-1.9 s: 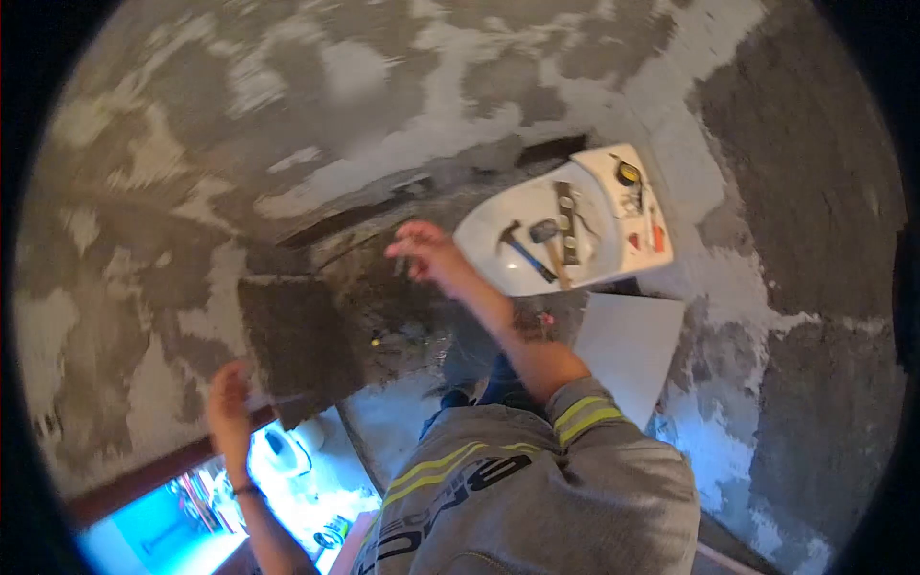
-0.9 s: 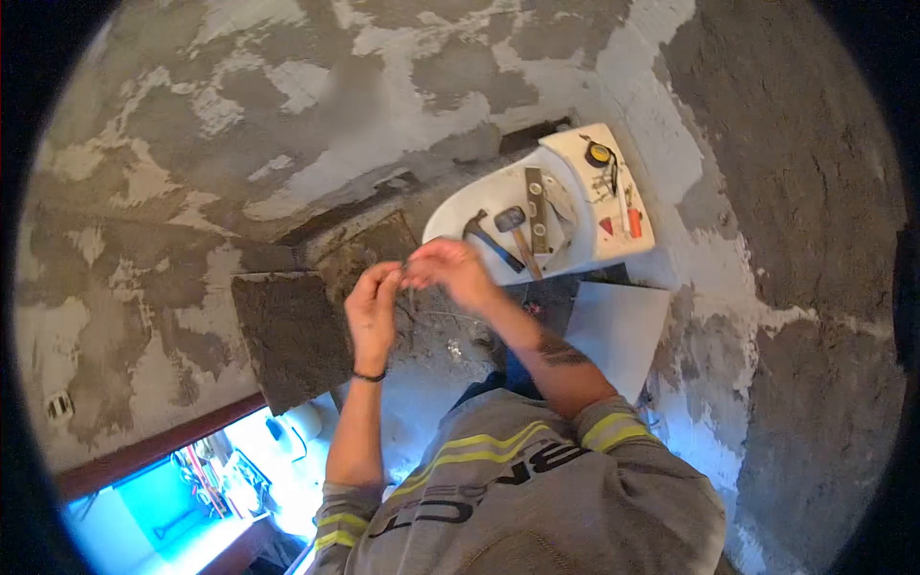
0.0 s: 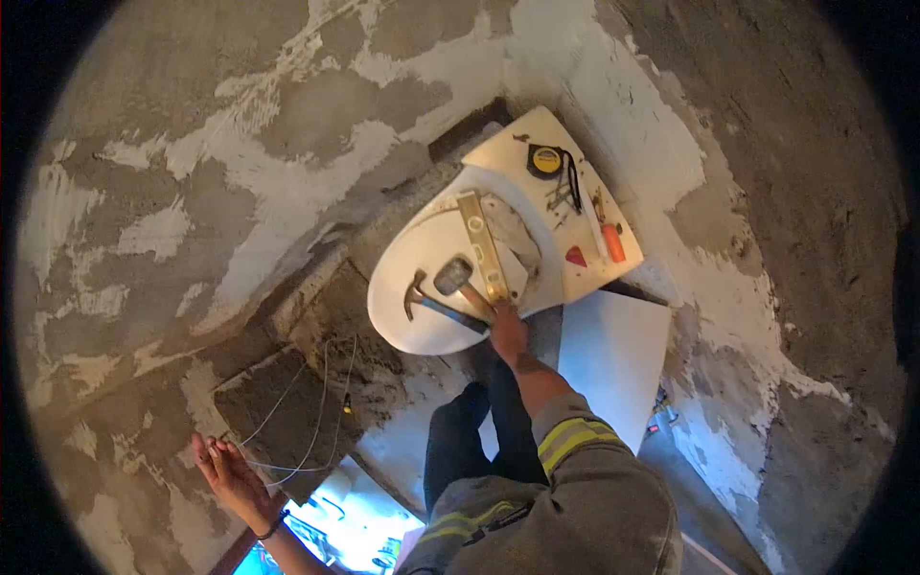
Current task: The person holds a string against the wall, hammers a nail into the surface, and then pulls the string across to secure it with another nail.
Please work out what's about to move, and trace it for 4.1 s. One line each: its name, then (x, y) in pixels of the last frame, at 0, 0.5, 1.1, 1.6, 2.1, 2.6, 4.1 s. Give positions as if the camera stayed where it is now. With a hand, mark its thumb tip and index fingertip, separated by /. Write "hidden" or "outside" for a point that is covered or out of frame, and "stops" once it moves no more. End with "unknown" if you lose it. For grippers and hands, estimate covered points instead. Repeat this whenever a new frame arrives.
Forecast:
claw hammer with blue handle: (443, 309) (434, 306) (400, 308) (544, 12) hidden hidden hidden
metal nail: (220, 440) (163, 337) hidden hidden hidden hidden hidden
thin white string: (285, 400) (226, 382) hidden hidden hidden hidden hidden
left hand: (207, 448)/(198, 430) (151, 350)/(155, 337) unknown
right hand: (494, 315)/(499, 301) (466, 314)/(473, 304) (409, 323)/(412, 308) (578, 20)/(558, 23) unknown

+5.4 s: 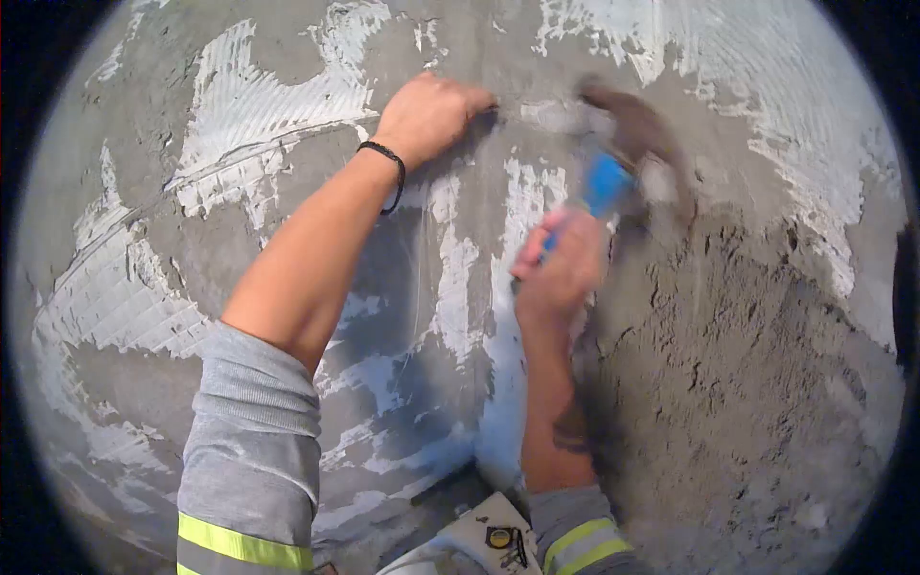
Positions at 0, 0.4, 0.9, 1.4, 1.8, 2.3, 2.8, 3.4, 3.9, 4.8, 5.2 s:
claw hammer with blue handle: (605, 180) (669, 205) (537, 154) (575, 169) (575, 170) (549, 166) (589, 175) (572, 169) (537, 168) (561, 436) (552, 550)
thin white string: (418, 273) (416, 270) (424, 267) (422, 270) (422, 277) (424, 268) (422, 269) (429, 277) (430, 273) (432, 274) (430, 289)
left hand: (462, 108)/(484, 98) (466, 103)/(482, 97) (466, 107)/(482, 100) (463, 107)/(482, 98) (480, 110)/(496, 97) (473, 109)/(487, 104) (468, 100)/(486, 95) (471, 106)/(492, 99) (483, 112)/(487, 107) (471, 103)/(474, 93) (453, 120)/(440, 120)
right hand: (571, 206)/(538, 221) (591, 211)/(553, 217) (534, 201)/(529, 202) (555, 194)/(524, 214) (563, 202)/(530, 219) (575, 213)/(534, 218) (573, 193)/(532, 209) (545, 191)/(521, 207) (535, 208)/(520, 219) (565, 460)/(547, 479) (556, 563)/outside

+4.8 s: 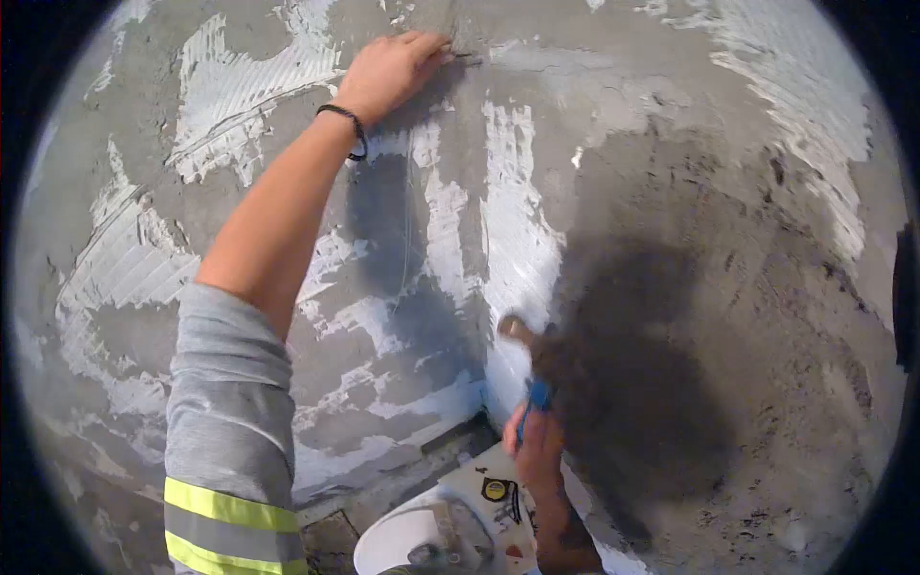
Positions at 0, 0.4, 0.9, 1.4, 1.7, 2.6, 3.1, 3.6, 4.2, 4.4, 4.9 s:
claw hammer with blue handle: (538, 385) (536, 508) (507, 546) (454, 539) (434, 534) (400, 558) hidden hidden hidden hidden hidden
thin white string: (407, 216) (406, 230) (207, 403) (135, 497) (140, 543) hidden hidden hidden hidden hidden hidden
left hand: (435, 51)/(441, 41) (416, 69)/(409, 70) (173, 295)/(177, 283) unknown
right hand: (532, 410)/(518, 430) (537, 523)/(532, 537) (516, 557)/(525, 545) (460, 551)/(465, 546) (440, 545)/(443, 539) (400, 574)/(404, 567) unknown

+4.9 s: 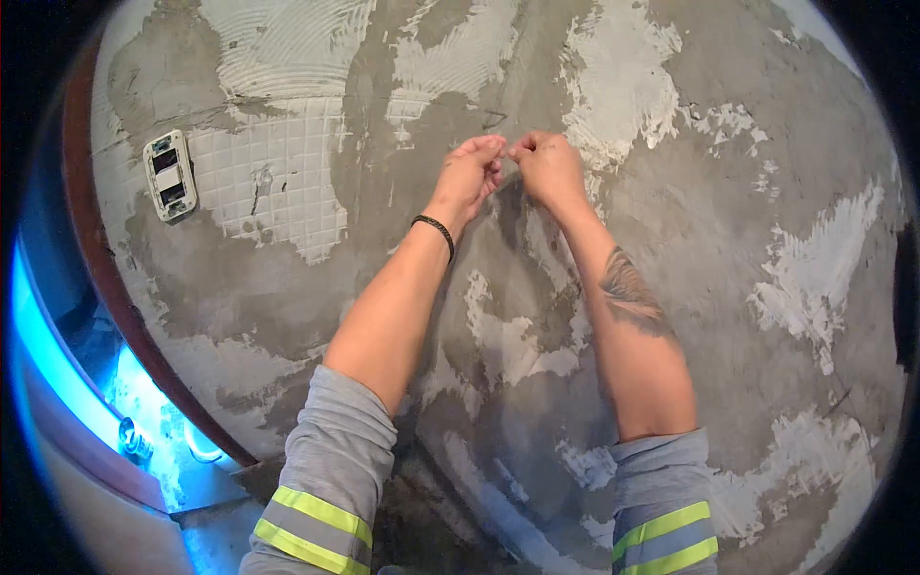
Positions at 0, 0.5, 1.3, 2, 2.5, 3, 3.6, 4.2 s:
thin white string: (507, 152) (520, 135) (660, 192) (658, 191) (661, 190) (660, 187) stops
left hand: (496, 137)/(503, 136) (510, 120)/(517, 118) (501, 112)/(507, 109) (500, 109)/(508, 105) (495, 107)/(506, 102) (493, 110)/(502, 107) (493, 111)/(504, 111) (501, 114)/(510, 111)
right hand: (513, 143)/(518, 147) (525, 128)/(539, 123) (522, 124)/(530, 118) (515, 124)/(519, 115) (503, 121)/(508, 112) (500, 121)/(503, 113) (498, 118)/(503, 111) (508, 116)/(517, 113)

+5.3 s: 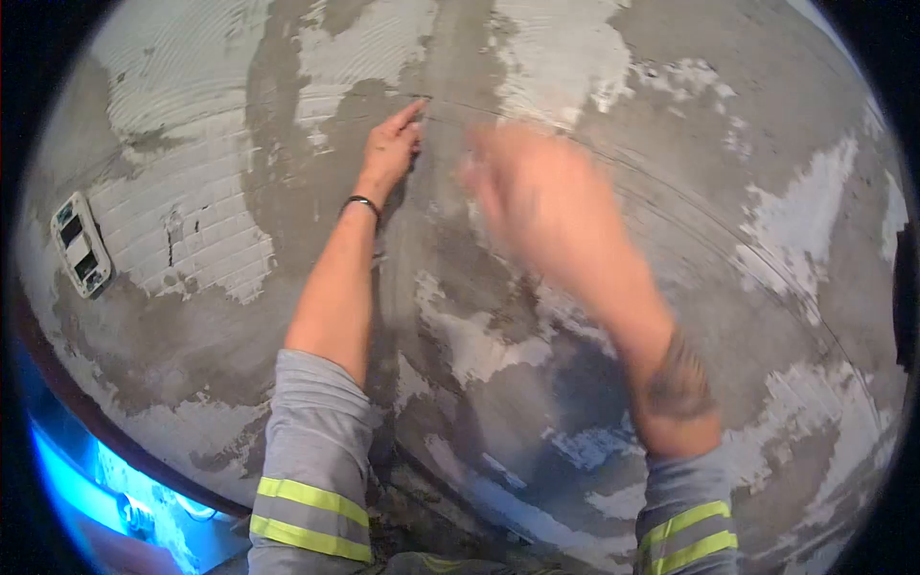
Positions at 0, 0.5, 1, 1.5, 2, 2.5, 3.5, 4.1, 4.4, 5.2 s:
thin white string: (604, 152) (689, 200) (689, 200) (689, 200) (602, 127) (445, 99) (453, 106) (454, 106) (458, 108) (425, 97)
left hand: (419, 123)/(424, 103) (417, 113)/(419, 106) (729, 288)/(774, 251) (737, 280)/(765, 246) (406, 105)/(399, 102) (421, 93)/(420, 83) (423, 97)/(423, 89) (424, 97)/(426, 90) (414, 103)/(415, 106) (421, 95)/(427, 103)
right hand: (486, 178)/(491, 156) (698, 489)/(706, 474) outside outside (715, 508)/(722, 497) (721, 471)/(722, 475) (716, 467)/(720, 479) (715, 472)/(721, 478) (612, 374)/(623, 356) (436, 91)/(440, 82)

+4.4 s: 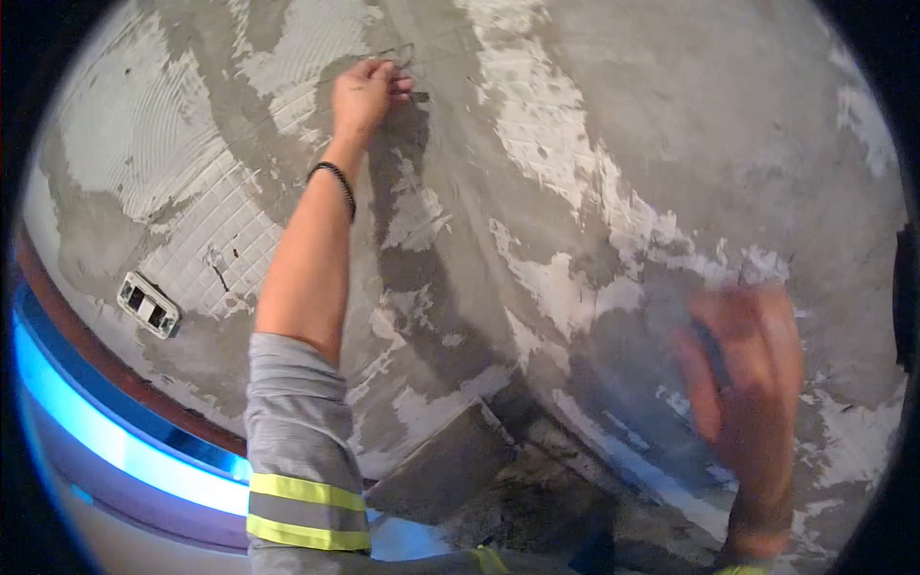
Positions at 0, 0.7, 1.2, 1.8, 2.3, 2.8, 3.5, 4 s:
thin white string: (446, 42) (414, 47) (441, 37) (478, 25) (473, 30) (690, 3) hidden (767, 26)
right hand: (693, 335)/(706, 305) (411, 36)/(415, 26) unknown

